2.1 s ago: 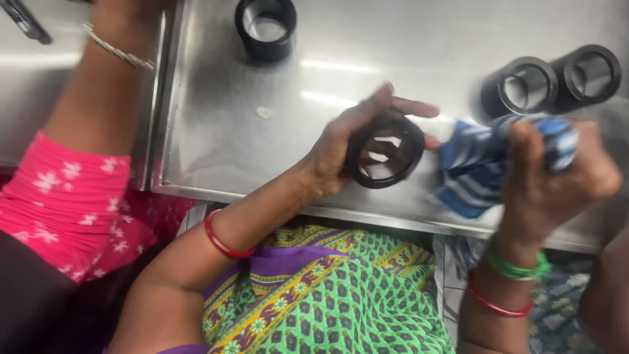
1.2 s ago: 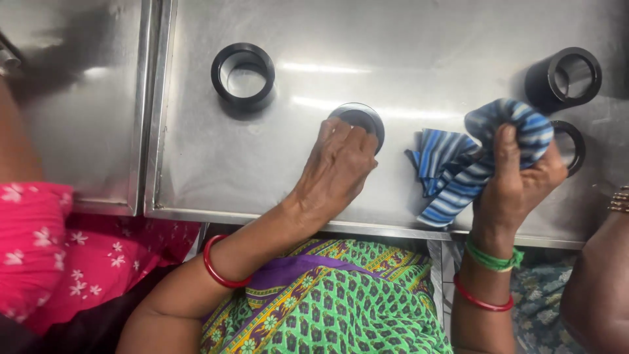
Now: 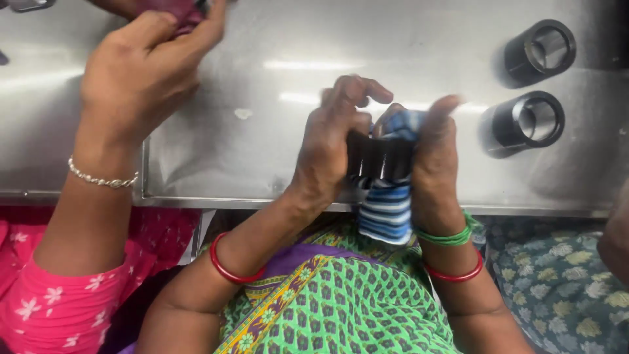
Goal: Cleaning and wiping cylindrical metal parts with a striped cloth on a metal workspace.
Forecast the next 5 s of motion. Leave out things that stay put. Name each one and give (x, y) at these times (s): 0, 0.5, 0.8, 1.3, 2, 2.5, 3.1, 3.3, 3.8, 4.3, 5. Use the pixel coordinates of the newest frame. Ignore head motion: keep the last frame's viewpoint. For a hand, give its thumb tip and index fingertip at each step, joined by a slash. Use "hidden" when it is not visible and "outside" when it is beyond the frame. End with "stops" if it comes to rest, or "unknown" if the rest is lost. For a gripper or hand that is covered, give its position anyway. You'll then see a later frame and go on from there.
blue striped cloth: (391, 187) (417, 159) (506, 138) (497, 141) (387, 187) (396, 189) (479, 149) (519, 157) (513, 163) (406, 154) (382, 180)
black metal cylinder: (379, 159) (301, 140) (210, 100) (201, 35) hidden hidden hidden hidden hidden hidden hidden
black metal cylinder: (539, 51) (539, 51) (549, 64) (358, 131) (393, 186) (365, 153) (301, 129) (241, 87) (190, 27) hidden hidden
black metal cylinder: (528, 122) (528, 122) (528, 122) (528, 122) (528, 122) (528, 122) (528, 122) (583, 109) (384, 120) (414, 143) (360, 150)
left hand: (345, 85)/(381, 99) (318, 135)/(308, 117) (251, 128)/(232, 101) (373, 168)/(365, 151) (344, 125)/(369, 131) (320, 88)/(361, 107) (328, 150)/(308, 108) (258, 101)/(252, 83) (383, 159)/(375, 144) (360, 127)/(374, 132) (307, 78)/(352, 102)
right hand: (448, 101)/(389, 136) (403, 118)/(408, 115) (519, 82)/(535, 81) (516, 111)/(508, 101) (434, 133)/(388, 170) (409, 118)/(365, 129) (483, 105)/(490, 113) (536, 117)/(562, 128) (547, 128)/(538, 132) (417, 114)/(395, 106) (440, 77)/(363, 129)

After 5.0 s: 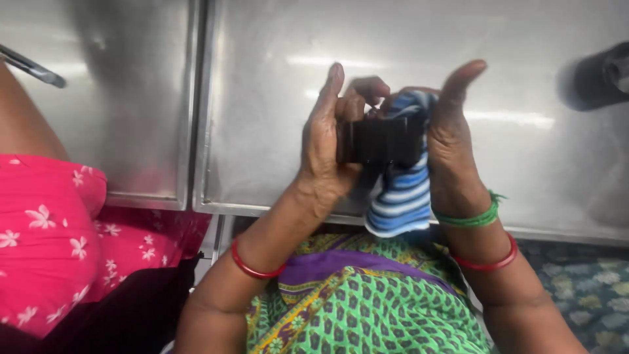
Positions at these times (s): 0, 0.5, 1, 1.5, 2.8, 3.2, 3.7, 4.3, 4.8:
blue striped cloth: (403, 177) (454, 137) (561, 97) (553, 139) (391, 185) (403, 168) (535, 148) (518, 161) (487, 155)
black metal cylinder: (379, 142) (350, 119) (243, 27) stops
black metal cylinder: (602, 79) (602, 79) (521, 95) (455, 109) (388, 150) (381, 121) (371, 164) (384, 138) (294, 71)
black metal cylinder: hidden hidden hidden outside outside outside hidden hidden (377, 98)
left hand: (332, 69)/(377, 95) (382, 138)/(353, 100) (361, 89)/(365, 62) (431, 149)/(438, 128) (339, 94)/(368, 106) (338, 91)/(372, 97) (339, 70)/(427, 114) (406, 151)/(390, 116) (386, 143)/(397, 117)
right hand: (473, 69)/(387, 123) (447, 100)/(469, 105) (614, 68)/outside (620, 81)/(606, 65) (425, 84)/(382, 130) (410, 116)/(401, 128) (556, 158)/(545, 155) (571, 133)/(580, 108) (529, 118)/(533, 107)

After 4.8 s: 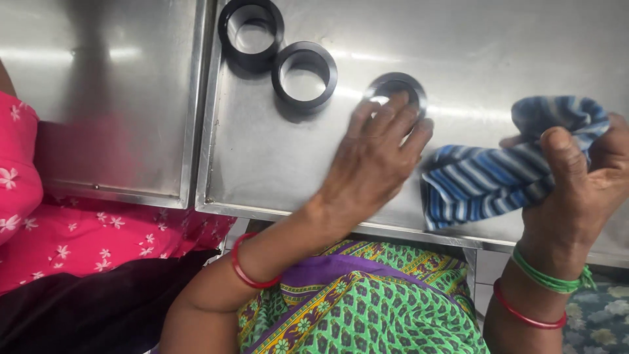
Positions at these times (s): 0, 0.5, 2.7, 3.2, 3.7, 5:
blue striped cloth: (506, 167) (462, 146) (613, 211) (532, 163) (435, 132) (429, 176)
black metal cylinder: (396, 101) (419, 146) (344, 136) (291, 121) (291, 121) hidden
black metal cylinder: hidden outside hidden (424, 138) hidden (408, 143)
left hand: (401, 147)/(414, 121) (412, 149)/(417, 146) (379, 147)/(370, 109) (417, 176)/(419, 153) (431, 144)/(444, 161) (361, 112)/(412, 114)
right hand: (554, 131)/(559, 121) (444, 167)/(457, 141) (616, 154)/(619, 154) (529, 132)/(530, 123) (429, 146)/(439, 128) (426, 132)/(425, 149)

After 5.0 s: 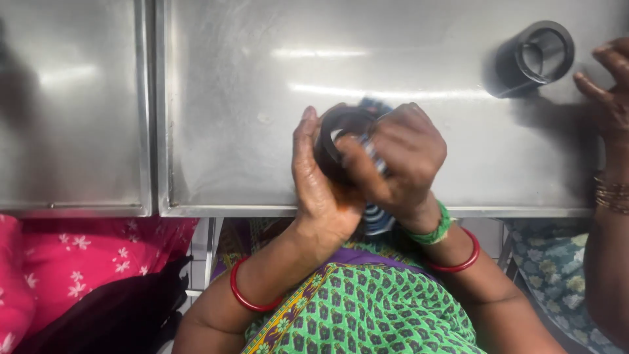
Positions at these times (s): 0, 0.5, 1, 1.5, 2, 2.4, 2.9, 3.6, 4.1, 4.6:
blue striped cloth: (375, 172) (515, 117) (461, 142) (510, 155) (379, 144) (427, 163) (389, 202) (417, 149) (412, 180) (511, 129)
black metal cylinder: (347, 143) (302, 167) (121, 70) (63, 71) hidden hidden hidden hidden hidden hidden
black metal cylinder: (534, 56) (485, 78) (450, 94) (415, 101) (417, 138) (419, 186) (395, 172) (396, 159) (390, 139) (224, 119)
black metal cylinder: hidden hidden hidden hidden hidden hidden (613, 56) (613, 56) (613, 56) (580, 61)
left hand: (303, 114)/(353, 109) (297, 129)/(334, 123) (144, 64)/(111, 54) (405, 133)/(412, 111) (387, 134)/(399, 145) (386, 129)/(392, 148) (370, 106)/(388, 115) (349, 91)/(384, 103) (346, 104)/(382, 103) (216, 78)/(218, 80)
right hand: (363, 128)/(368, 144) (489, 77)/(500, 74) (482, 99)/(479, 91) (561, 95)/(522, 104) (369, 162)/(384, 133) (419, 133)/(408, 146) (412, 96)/(388, 125) (488, 149)/(410, 121) (422, 115)/(420, 134) (557, 87)/(571, 79)

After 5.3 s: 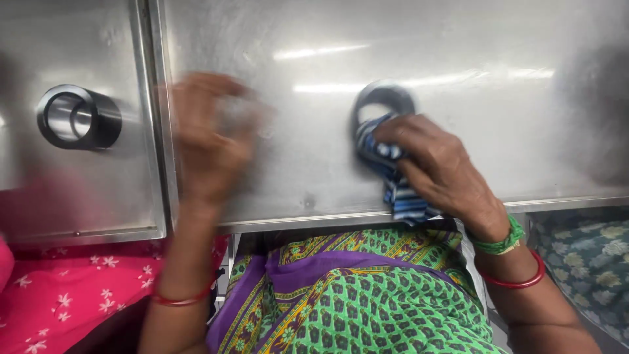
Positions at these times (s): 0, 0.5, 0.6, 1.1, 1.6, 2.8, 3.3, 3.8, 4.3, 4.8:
blue striped cloth: (395, 172) (457, 159) (487, 135) (381, 169) (385, 189) (443, 149) (495, 137) (553, 125) (493, 144) (422, 164)
black metal cylinder: (383, 113) (331, 140) (329, 134) (364, 166) (386, 169) (271, 194) (115, 193) (110, 98) (67, 77) (67, 77)
black metal cylinder: hidden hidden hidden hidden (561, 52) (561, 52) (561, 52) (561, 52) (533, 75) (357, 160)
left hand: (253, 116)/(239, 105) (357, 175)/(345, 159) (355, 160)/(334, 151) (333, 138)/(354, 144) (319, 126)/(355, 144) (259, 119)/(340, 99) (187, 137)/(201, 117) (136, 101)/(90, 89) (215, 78)/(215, 72) (337, 190)/(350, 122)
right hand: (414, 149)/(391, 127) (475, 115)/(469, 98) (491, 111)/(485, 97) (363, 116)/(358, 105) (395, 105)/(379, 131) (488, 127)/(492, 126) unknown

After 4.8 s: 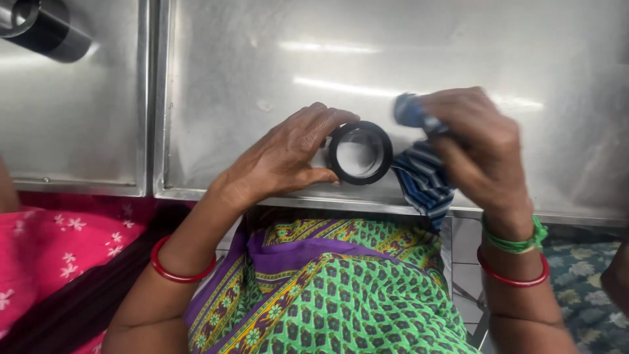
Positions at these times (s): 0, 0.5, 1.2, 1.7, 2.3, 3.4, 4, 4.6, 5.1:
blue striped cloth: (425, 162) (420, 162) (417, 171) (387, 178) (376, 153) (374, 175) (377, 160) (476, 142) (500, 130)
black metal cylinder: (360, 152) (354, 149) (357, 148) (350, 149) (378, 181) (371, 174) (349, 142) (156, 84) (89, 54)
left hand: (335, 182)/(355, 113) (339, 190)/(346, 110) (349, 189)/(354, 150) (360, 136)/(362, 151) (344, 135)/(356, 166) (322, 102)/(362, 111) (304, 84)/(344, 102) (193, 79)/(159, 70) (125, 75)/(112, 71)
right hand: (429, 120)/(419, 112) (407, 182)/(395, 178) (404, 143)/(403, 136) (383, 191)/(394, 174) (392, 125)/(376, 153) (407, 114)/(383, 155) (398, 97)/(370, 119) (506, 94)/(507, 96) (523, 88)/(525, 90)

